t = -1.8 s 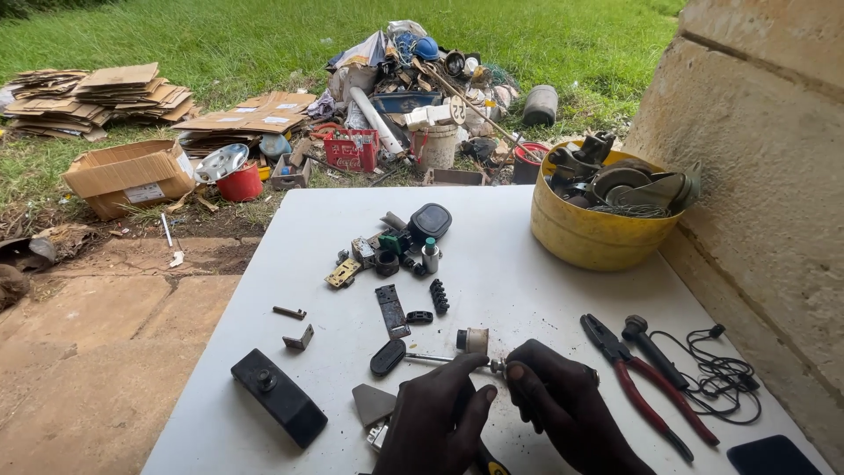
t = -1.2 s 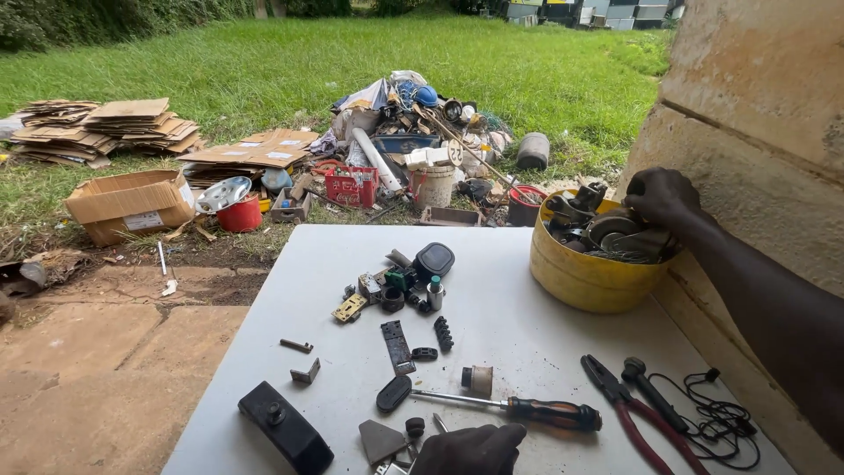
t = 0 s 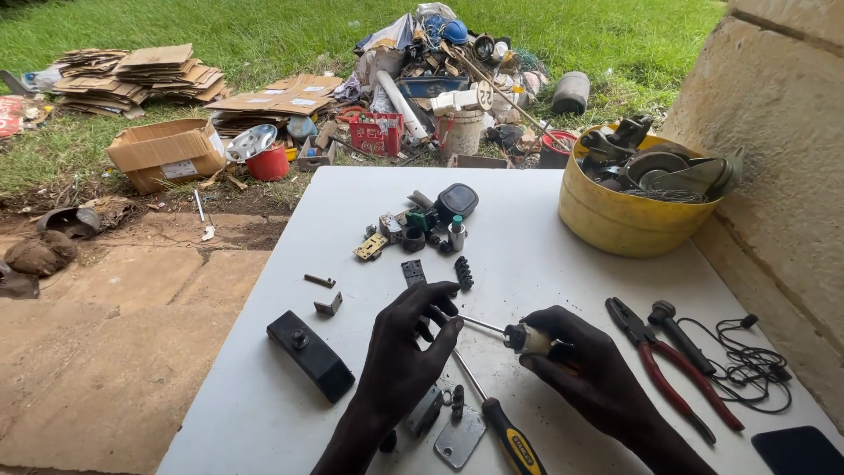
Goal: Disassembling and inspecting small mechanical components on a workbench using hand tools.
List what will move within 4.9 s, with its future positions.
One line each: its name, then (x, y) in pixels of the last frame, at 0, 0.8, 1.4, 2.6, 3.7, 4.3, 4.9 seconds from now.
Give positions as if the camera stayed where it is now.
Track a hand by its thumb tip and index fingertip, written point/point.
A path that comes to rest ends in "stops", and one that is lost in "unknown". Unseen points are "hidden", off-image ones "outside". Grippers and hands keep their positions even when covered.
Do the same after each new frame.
black ribbed terminal strip: (463, 273) (463, 273) (463, 273) (463, 273) (668, 101) hidden hidden
left hand: (457, 320)/(463, 289) (463, 342)/(470, 324) (465, 331)/(467, 333) (430, 322)/(439, 302) (446, 330)/(449, 310) (449, 331)/(452, 318) (444, 323)/(446, 313)
right hand: (522, 360)/(524, 337) (555, 343)/(520, 333) (551, 349)/(564, 379) (535, 365)/(525, 363) (670, 113)/(677, 103) (651, 137)/(652, 135) (498, 194)/(487, 180)

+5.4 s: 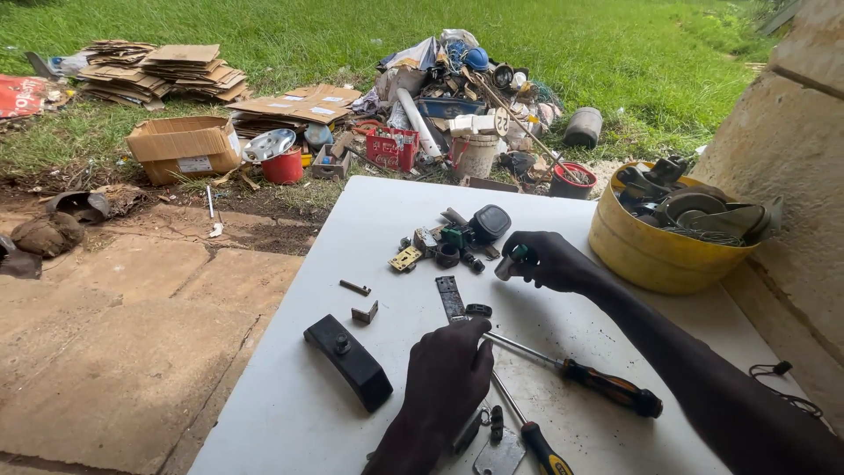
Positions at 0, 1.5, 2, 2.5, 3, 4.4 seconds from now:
silver cylinder with green cap: (509, 264) (541, 367) (541, 370) (539, 369) (546, 372) (528, 343)
left hand: (487, 345)/(489, 328) (534, 384)/(540, 361) (531, 385)/(541, 363) (531, 385)/(535, 357) (537, 389)/(545, 361) (529, 359)/(528, 334)
right hand: (511, 271)/(506, 261) (563, 370)/(565, 388) (557, 383)/(555, 377) (547, 401)/(550, 345) (580, 359)/(555, 401) (599, 348)/(604, 377)

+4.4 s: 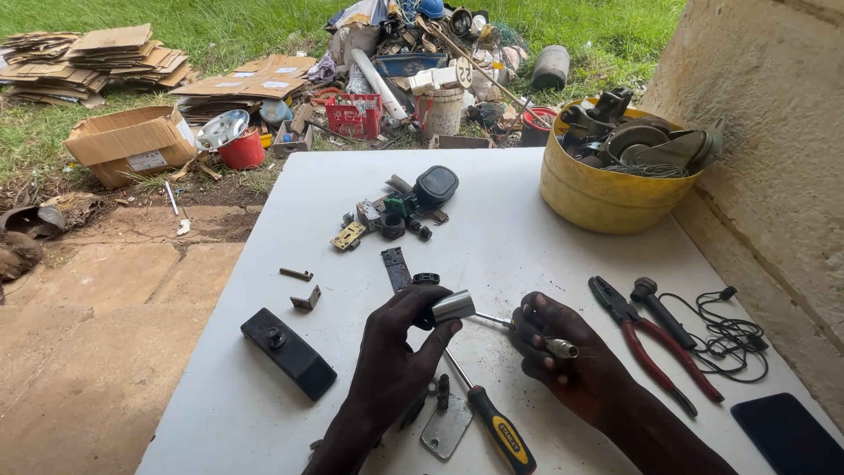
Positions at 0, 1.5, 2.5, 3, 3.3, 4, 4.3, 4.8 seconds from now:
black rounded plastic case: (435, 186) (435, 186) (435, 186) (440, 192) (483, 112) (667, 89) (658, 100) (661, 107)
left hand: (459, 323)/(455, 297) (455, 330)/(461, 286) (458, 339)/(466, 300) (447, 321)/(455, 293) (453, 324)/(462, 300) (456, 337)/(462, 323) (458, 339)/(464, 321) (460, 335)/(453, 338)
right hand: (533, 301)/(540, 329) (636, 120)/(658, 123) (519, 135)/(502, 118) (452, 213)/(431, 185) (501, 129)/(476, 100) (667, 114)/(664, 103) (645, 110)/(652, 110) (442, 191)/(431, 169)

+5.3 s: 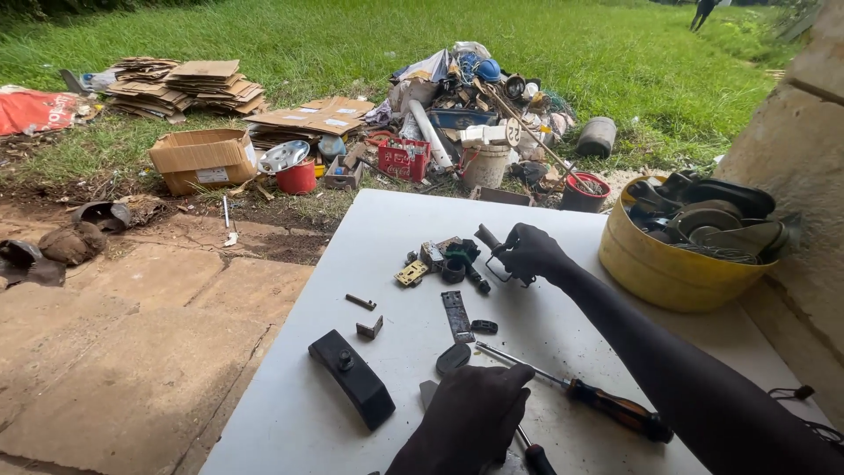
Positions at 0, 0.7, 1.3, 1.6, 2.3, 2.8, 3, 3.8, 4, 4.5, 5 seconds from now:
flared metal tube with wire frame: (498, 251) (726, 413) (758, 437) (699, 405) (696, 406) (674, 403) (669, 408) (674, 408) (671, 409) stops
left hand: (524, 393)/(516, 397) (553, 396)/(562, 359) (614, 393)/(620, 401) (607, 389)/(610, 391) (608, 390)/(605, 398) (595, 385)/(595, 393) (599, 388)/(596, 397) (602, 393)/(606, 409) (601, 391)/(604, 405) (608, 400)/(611, 408) (602, 395)/(606, 406)
right hand: (499, 255)/(506, 249) (649, 405)/(621, 376) (636, 422)/(633, 398) (629, 425)/(622, 396) (621, 438)/(609, 410) (619, 441)/(597, 423) (617, 437)/(598, 435) (625, 435)/(604, 444) (622, 437)/(601, 445) (625, 440)/(602, 443) (623, 443)/(588, 430)

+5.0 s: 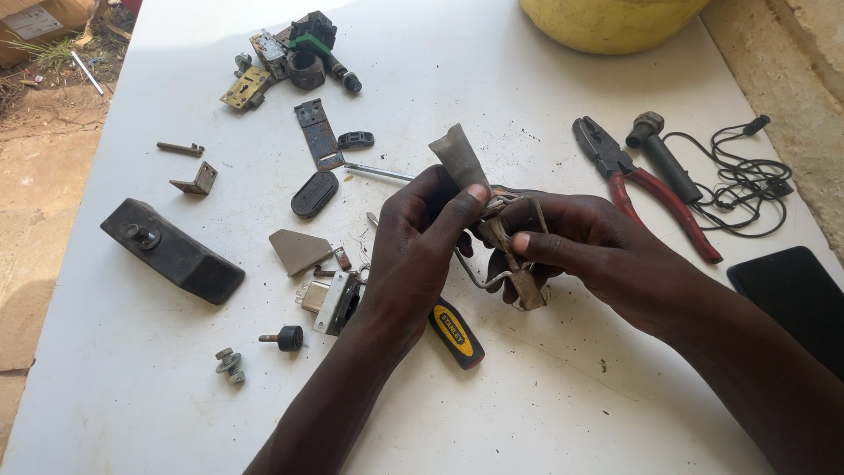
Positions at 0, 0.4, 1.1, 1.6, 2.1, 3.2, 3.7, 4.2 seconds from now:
flared metal tube with wire frame: (488, 211) (488, 209) (489, 208) (486, 207) (508, 204) (492, 224) (473, 202) (469, 220)
left hand: (481, 188)/(490, 201) (479, 189)/(488, 201) (474, 189)/(481, 186) (467, 180)/(482, 197) (462, 172)/(476, 185) (450, 183)/(471, 211) (431, 162)/(442, 176) (427, 219)/(433, 187)
right hand: (511, 242)/(476, 233) (509, 241)/(477, 237) (507, 239)/(496, 248) (504, 235)/(487, 228) (525, 210)/(520, 221) (496, 247)/(511, 245) (512, 242)/(508, 230) (516, 217)/(512, 214)

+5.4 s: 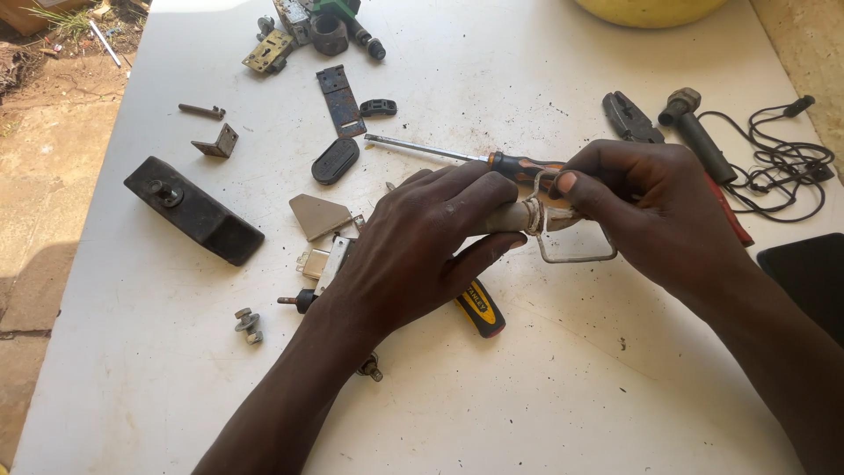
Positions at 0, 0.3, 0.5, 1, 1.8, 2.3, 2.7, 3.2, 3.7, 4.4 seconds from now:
flared metal tube with wire frame: (533, 215) (537, 217) (543, 225) (545, 229) (516, 203) (525, 183) (514, 171) (563, 192) (553, 187) (535, 193)
left hand: (521, 234)/(502, 213) (525, 235)/(502, 222) (531, 242)/(498, 236) (530, 243)/(487, 245) (503, 189)/(512, 205) (501, 193)/(494, 185) (487, 174)/(478, 191) (513, 213)/(525, 161) (502, 197)/(502, 176) (487, 191)/(489, 181)
right hand: (558, 176)/(563, 212) (559, 180)/(560, 217) (560, 186)/(557, 222) (557, 184)/(565, 233) (586, 161)/(553, 192) (582, 150)/(554, 155) (548, 200)/(544, 165) (578, 160)/(569, 176) (576, 169)/(563, 181) (566, 184)/(550, 200)

